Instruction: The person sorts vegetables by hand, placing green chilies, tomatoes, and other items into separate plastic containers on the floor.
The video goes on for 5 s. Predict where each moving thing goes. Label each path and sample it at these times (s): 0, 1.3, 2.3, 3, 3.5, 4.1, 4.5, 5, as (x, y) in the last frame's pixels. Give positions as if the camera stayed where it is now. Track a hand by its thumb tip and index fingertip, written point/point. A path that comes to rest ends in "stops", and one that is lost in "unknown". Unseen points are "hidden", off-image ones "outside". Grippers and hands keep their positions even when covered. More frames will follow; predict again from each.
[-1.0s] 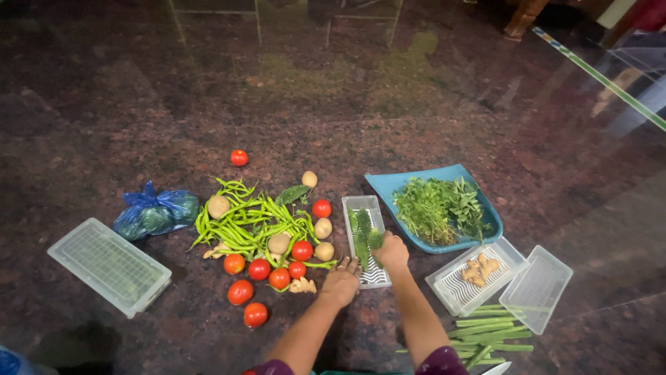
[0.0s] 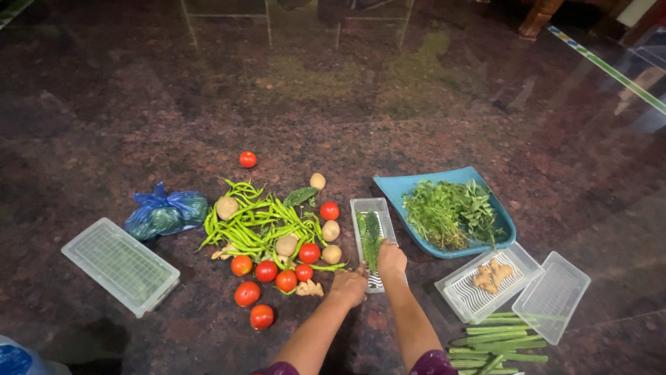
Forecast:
right hand: (387, 246)/(388, 245) (385, 243)/(386, 244) (383, 246)/(384, 246) (371, 259)/(375, 259) (368, 261)/(375, 261) (370, 265)/(375, 262) (371, 262)/(375, 262) (382, 254)/(382, 257)

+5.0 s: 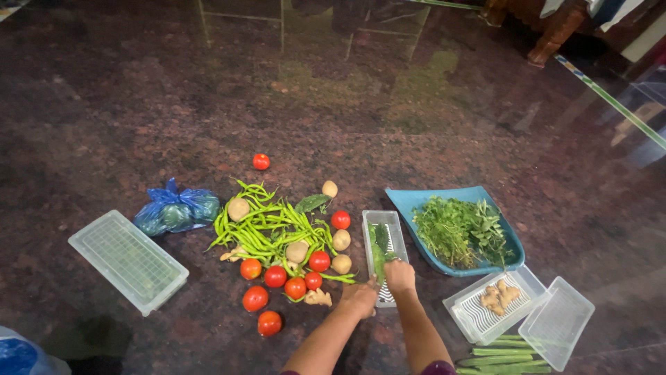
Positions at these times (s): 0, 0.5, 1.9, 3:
left hand: (371, 315)/(378, 281) (368, 315)/(377, 285) (306, 241)/(310, 235) (304, 214)/(307, 207)
right hand: (391, 268)/(391, 271) (395, 265)/(396, 264) (351, 238)/(355, 221) (345, 239)/(345, 222)

